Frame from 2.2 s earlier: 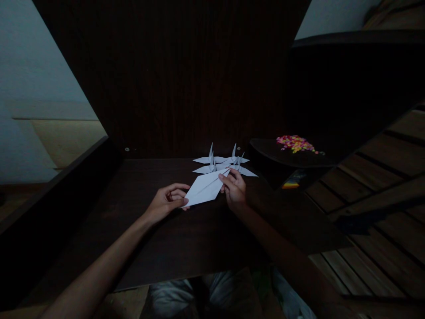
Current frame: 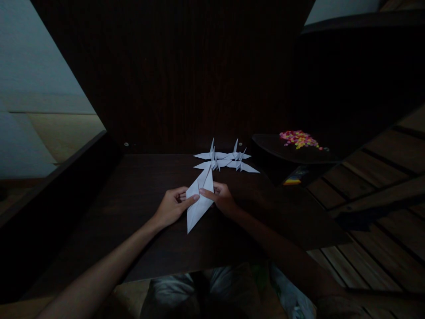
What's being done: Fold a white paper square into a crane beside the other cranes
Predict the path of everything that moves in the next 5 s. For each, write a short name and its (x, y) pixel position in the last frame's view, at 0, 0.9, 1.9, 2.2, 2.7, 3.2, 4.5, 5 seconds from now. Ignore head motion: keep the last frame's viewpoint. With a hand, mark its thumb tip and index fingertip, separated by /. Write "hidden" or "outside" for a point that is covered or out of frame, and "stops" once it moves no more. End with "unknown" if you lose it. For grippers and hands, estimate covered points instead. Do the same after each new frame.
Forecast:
partly folded white origami paper: (200, 197) (204, 203) (203, 191) (205, 189) (207, 189) (206, 194) (201, 191) (201, 187)
left hand: (201, 198)/(198, 198) (203, 206)/(201, 204) (196, 194)/(195, 183) (196, 196)/(196, 184) (197, 196)/(198, 195) (199, 199)/(199, 193) (192, 194)/(191, 188) (187, 191)/(186, 190)
right hand: (199, 191)/(200, 191) (205, 186)/(205, 185) (202, 189)/(200, 182) (203, 189)/(202, 183) (204, 189)/(203, 179) (203, 190)/(205, 188) (207, 185)/(209, 182) (211, 183)/(213, 181)

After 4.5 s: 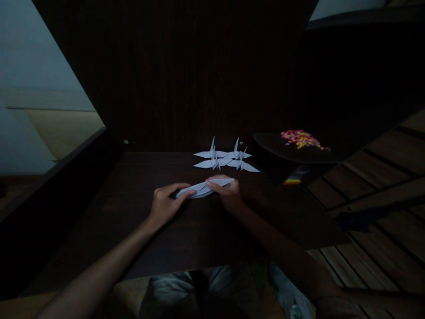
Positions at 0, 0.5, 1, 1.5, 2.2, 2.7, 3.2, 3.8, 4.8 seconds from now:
partly folded white origami paper: (201, 190) (201, 186) (199, 189) (200, 193) (200, 196) (200, 199) (200, 198) (200, 195) (198, 204)
left hand: (192, 193)/(191, 187) (187, 189)/(186, 188) (192, 193)/(193, 182) (191, 198)/(197, 193) (195, 201)/(202, 195) (196, 201)/(203, 198) (196, 198)/(201, 195) (196, 198)/(201, 192) (197, 197)/(197, 194)
right hand: (207, 184)/(209, 181) (211, 182)/(213, 180) (205, 190)/(206, 185) (205, 193)/(204, 191) (201, 198)/(201, 198) (201, 199)/(201, 198) (202, 196)/(201, 197) (204, 189)/(202, 190) (201, 194)/(202, 192)

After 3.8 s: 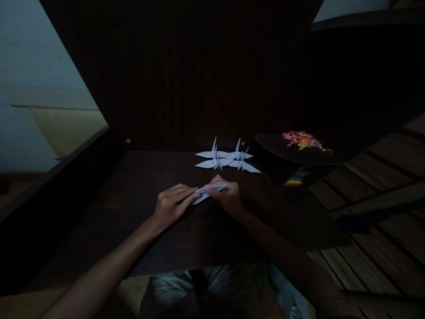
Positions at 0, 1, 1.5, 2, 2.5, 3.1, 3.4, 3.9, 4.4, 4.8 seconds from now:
partly folded white origami paper: (201, 195) (199, 203) (200, 204) (202, 202) (201, 201) (205, 199) (210, 194) (211, 193) (200, 189) (199, 191)
left hand: (198, 198)/(202, 192) (198, 197)/(199, 194) (201, 198)/(201, 195) (201, 198)/(201, 194) (199, 198)/(200, 195) (202, 201)/(203, 198) (202, 203)/(206, 195) (201, 199)/(203, 202) (199, 191)/(199, 193) (197, 189)/(198, 191)
right hand: (206, 189)/(204, 189) (203, 194)/(203, 192) (202, 195)/(202, 194) (204, 192)/(204, 191) (204, 192)/(203, 189) (208, 186)/(206, 189) (215, 179)/(213, 181) (216, 177)/(214, 180) (205, 187)/(206, 179) (203, 188)/(214, 176)

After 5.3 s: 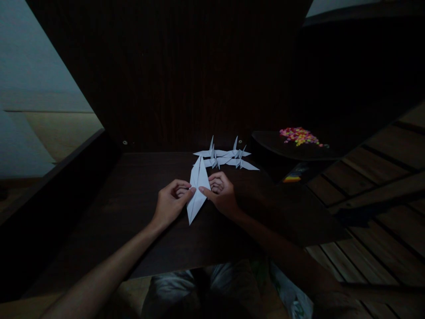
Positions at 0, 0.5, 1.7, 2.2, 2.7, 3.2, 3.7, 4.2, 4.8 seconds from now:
left hand: (196, 190)/(190, 187) (197, 191)/(190, 185) (194, 192)/(191, 196) (191, 191)/(189, 189) (194, 197)/(197, 189) (197, 199)/(204, 186) (196, 198)/(199, 180) (190, 192)/(192, 183) (189, 197)/(187, 196)
right hand: (200, 190)/(209, 182) (201, 190)/(209, 184) (199, 193)/(203, 192) (198, 193)/(201, 189) (199, 196)/(199, 177) (200, 194)/(199, 174) (202, 194)/(200, 195) (199, 197)/(196, 177) (205, 192)/(202, 190)

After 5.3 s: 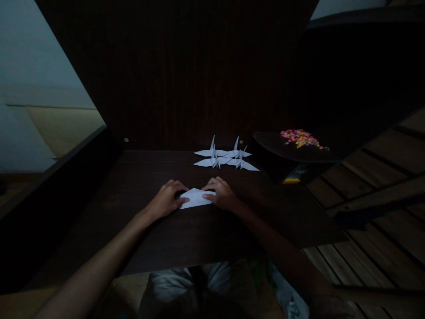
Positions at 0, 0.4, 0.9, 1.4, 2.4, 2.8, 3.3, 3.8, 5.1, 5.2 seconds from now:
partly folded white origami paper: (195, 198) (196, 203) (203, 205) stops
left hand: (189, 199)/(191, 192) (195, 204)/(195, 199) (197, 200)/(194, 203) (196, 198)/(194, 203) (195, 198)/(194, 203) (195, 198)/(194, 203) (195, 199)/(194, 204) (196, 199)/(193, 204) (202, 210)/(205, 204) (199, 205)/(205, 201)
right hand: (204, 197)/(201, 191) (202, 194)/(199, 196) (201, 204)/(198, 198) (202, 203)/(197, 199) (206, 206)/(197, 206) (207, 205)/(196, 205) (210, 204)/(197, 205) (207, 209)/(198, 204) (206, 210)/(202, 205) (207, 209)/(202, 204)

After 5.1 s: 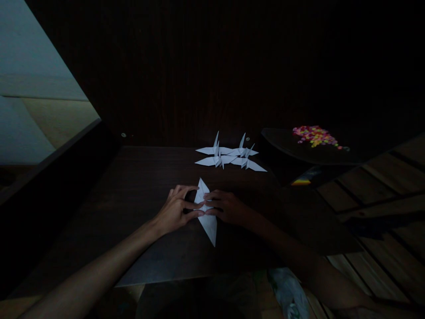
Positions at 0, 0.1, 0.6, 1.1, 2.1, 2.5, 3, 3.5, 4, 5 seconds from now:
left hand: (202, 213)/(206, 207) (199, 209)/(206, 204) (201, 204)/(202, 202) (200, 207)/(200, 209) (200, 203)/(199, 205) (201, 202)/(202, 204) (190, 204)/(203, 204) (190, 206)/(200, 202) (190, 201)/(202, 194) (197, 211)/(205, 208)
right hand: (207, 213)/(203, 208) (208, 212)/(202, 206) (209, 211)/(205, 205) (209, 211)/(212, 210) (206, 212)/(209, 206) (208, 209)/(205, 205) (215, 207)/(205, 204) (213, 209)/(207, 208) (215, 210)/(208, 205) (214, 210)/(215, 212)

